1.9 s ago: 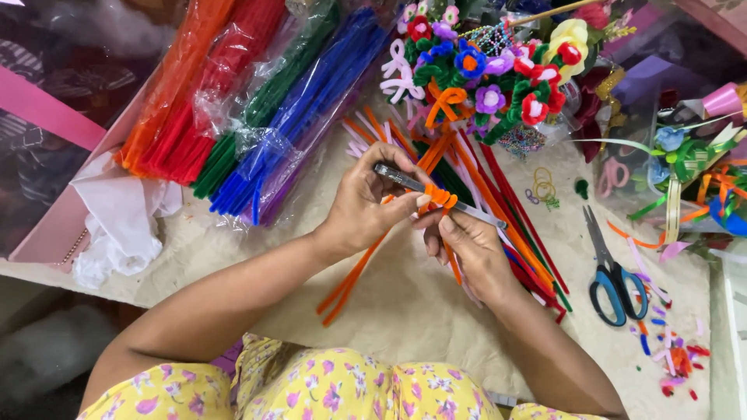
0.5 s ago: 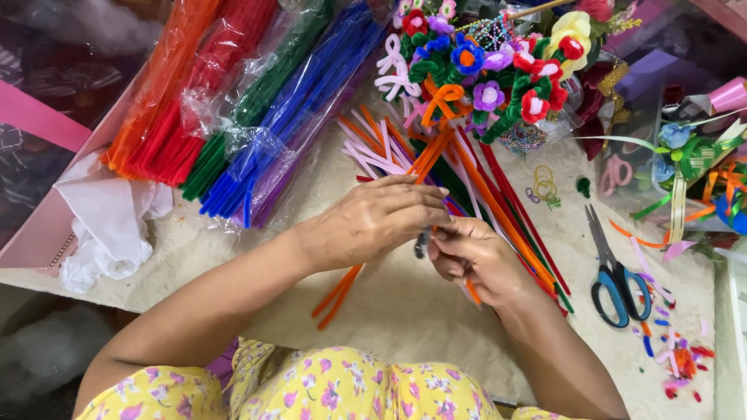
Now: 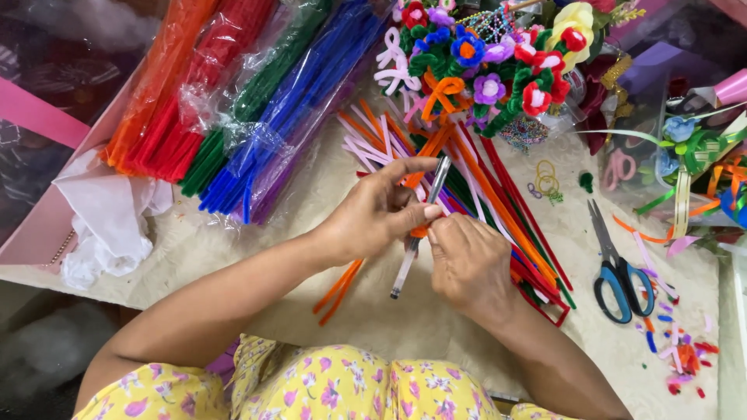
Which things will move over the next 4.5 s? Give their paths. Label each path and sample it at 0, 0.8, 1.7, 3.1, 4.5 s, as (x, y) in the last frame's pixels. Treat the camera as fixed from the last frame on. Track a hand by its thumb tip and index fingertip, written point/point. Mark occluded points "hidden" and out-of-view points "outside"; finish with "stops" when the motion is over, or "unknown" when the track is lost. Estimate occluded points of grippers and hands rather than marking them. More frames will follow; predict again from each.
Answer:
clear and black pen: (420, 228) (458, 190) (469, 189) hidden (435, 216)
coiled orange pipe cleaner: (420, 230) (439, 203) (460, 195) (477, 215) (497, 189)
left hand: (435, 215)/(438, 174) (431, 217)/(436, 218) (437, 223)/(424, 207) (467, 226)/(499, 199) (491, 175)/(489, 172)
right hand: (432, 230)/(434, 240) (447, 198)/(443, 223) (447, 202)/(440, 198) (481, 222)/(461, 228) (498, 201)/(482, 192)

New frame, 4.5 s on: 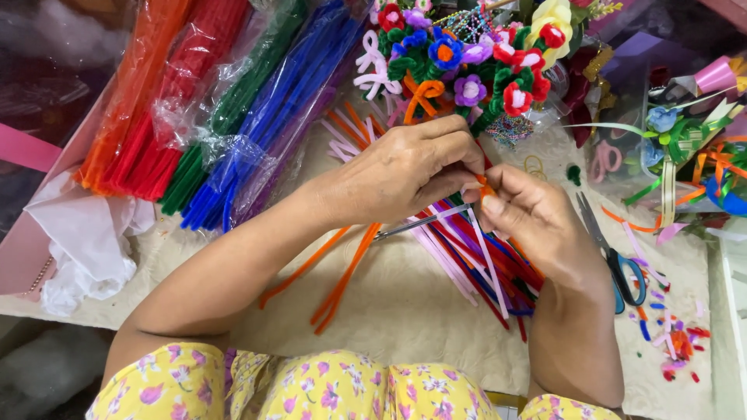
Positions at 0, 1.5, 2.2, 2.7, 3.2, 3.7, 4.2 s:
coiled orange pipe cleaner: (483, 189) (479, 154) (484, 164) stops
left hand: (477, 176)/(474, 174) (476, 155)/(470, 148) (481, 170)/(473, 159) (480, 166)/(474, 163) (477, 163)/(468, 160) (475, 158)/(464, 160) (479, 171)/(469, 167)
right hand: (486, 201)/(470, 192) (523, 219)/(493, 222) (481, 191)/(472, 220) (481, 188)/(469, 216) (484, 184)/(473, 214) (487, 183)/(481, 217) (480, 183)/(488, 212)

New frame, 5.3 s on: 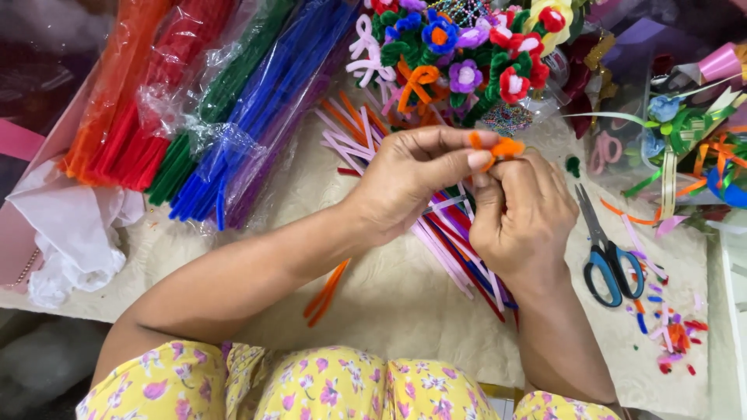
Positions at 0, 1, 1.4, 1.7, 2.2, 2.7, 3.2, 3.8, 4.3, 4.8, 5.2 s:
coiled orange pipe cleaner: (497, 149) (448, 199) (444, 187) (447, 199) (450, 204) (439, 228) (437, 230) (414, 198) (421, 208) (435, 222) (430, 219)
left hand: (481, 159)/(491, 140) (438, 210)/(444, 195) (434, 198)/(437, 196) (440, 202)/(439, 200) (436, 204)/(439, 193) (434, 229)/(436, 214) (442, 241)/(453, 216) (425, 216)/(417, 207) (432, 226)/(427, 199) (433, 232)/(441, 218) (432, 228)/(437, 215)
right hand: (486, 166)/(494, 189) (490, 174)/(491, 193) (513, 145)/(520, 142) (465, 196)/(464, 196) (451, 223)/(454, 190) (443, 226)/(444, 226) (452, 238)/(443, 233) (444, 227)/(435, 209) (441, 242)/(438, 224) (442, 245)/(444, 229) (456, 244)/(458, 231)

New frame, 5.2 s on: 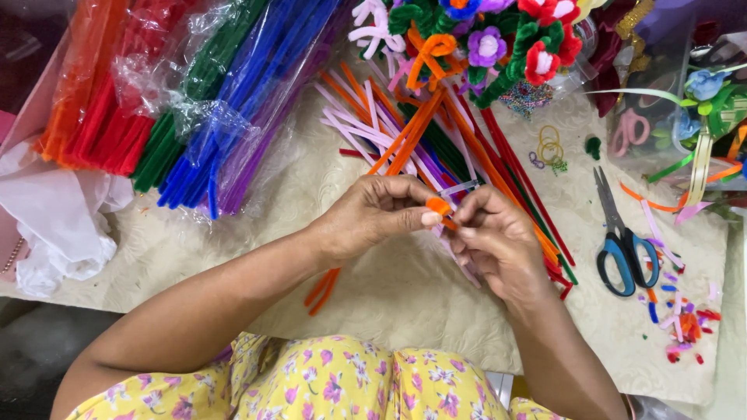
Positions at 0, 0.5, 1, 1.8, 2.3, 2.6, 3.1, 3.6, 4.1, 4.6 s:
coiled orange pipe cleaner: (439, 208) (435, 195) (440, 214) (444, 232) (445, 238) (443, 227) (446, 221) (442, 222) (441, 226) (441, 208)
left hand: (441, 219)/(447, 204) (435, 204)/(436, 186) (441, 219)/(446, 198) (436, 230)/(443, 223) (435, 238)/(440, 230) (435, 229)/(439, 219) (436, 226)/(440, 214) (440, 226)/(446, 214) (435, 228)/(443, 218) (437, 216)/(446, 195)
right hand: (465, 234)/(467, 220) (510, 216)/(475, 230) (457, 239)/(444, 263) (455, 228)/(458, 255) (450, 229)/(457, 256) (454, 220)/(449, 239) (459, 214)/(452, 224) (457, 219)/(452, 232) (456, 220)/(451, 233) (441, 222)/(444, 220)

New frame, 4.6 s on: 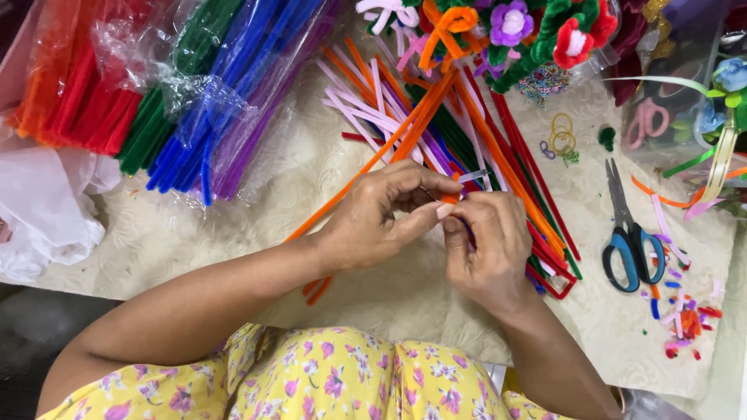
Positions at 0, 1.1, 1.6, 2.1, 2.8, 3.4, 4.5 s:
coiled orange pipe cleaner: (448, 199) (450, 213) (453, 213) (449, 215) (446, 209) (444, 211) (447, 205)
left hand: (443, 208)/(454, 186) (441, 222)/(442, 214) (436, 221)/(443, 215) (442, 215)/(437, 215) (436, 202)/(435, 193) (432, 208)/(434, 199) (444, 208)/(447, 198)
right hand: (447, 214)/(450, 212) (497, 190)/(489, 211) (511, 175)/(503, 196) (456, 212)/(450, 203) (459, 207)/(455, 216) (443, 212)/(444, 205) (465, 207)/(455, 205)

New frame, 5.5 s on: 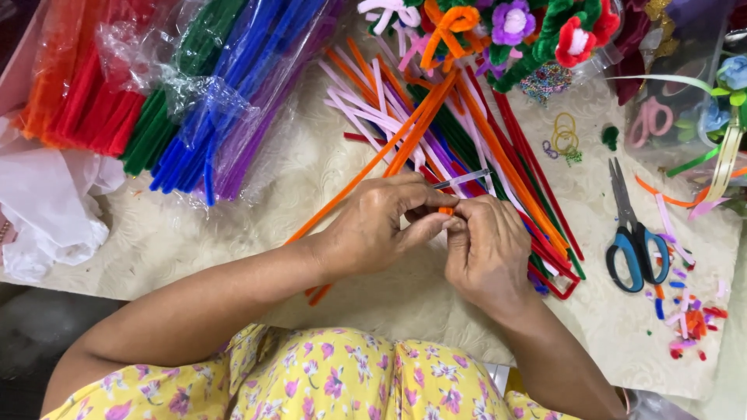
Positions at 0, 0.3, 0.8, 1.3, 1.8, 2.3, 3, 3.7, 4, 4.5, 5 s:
coiled orange pipe cleaner: (446, 211) (451, 214) (441, 208) (438, 210) (458, 214) (453, 210) (455, 190) (462, 204) (453, 208) stops
left hand: (452, 218)/(454, 204) (447, 219)/(456, 203) (443, 216)/(445, 201) (437, 217)/(445, 201) (444, 217)/(455, 208) (448, 225)/(455, 197) (442, 234)/(447, 227) (453, 217)/(460, 197) (452, 227)/(456, 196) (450, 230)/(450, 207) (445, 204)/(444, 197)
right hand: (455, 213)/(451, 218) (469, 215)/(456, 218) (454, 215)/(451, 213) (453, 220)/(447, 218) (473, 216)/(461, 220) (462, 220)/(455, 217) (462, 225)/(454, 232) (459, 217)/(461, 213) (463, 215)/(459, 214) (471, 214)/(464, 221) (477, 207)/(467, 207)

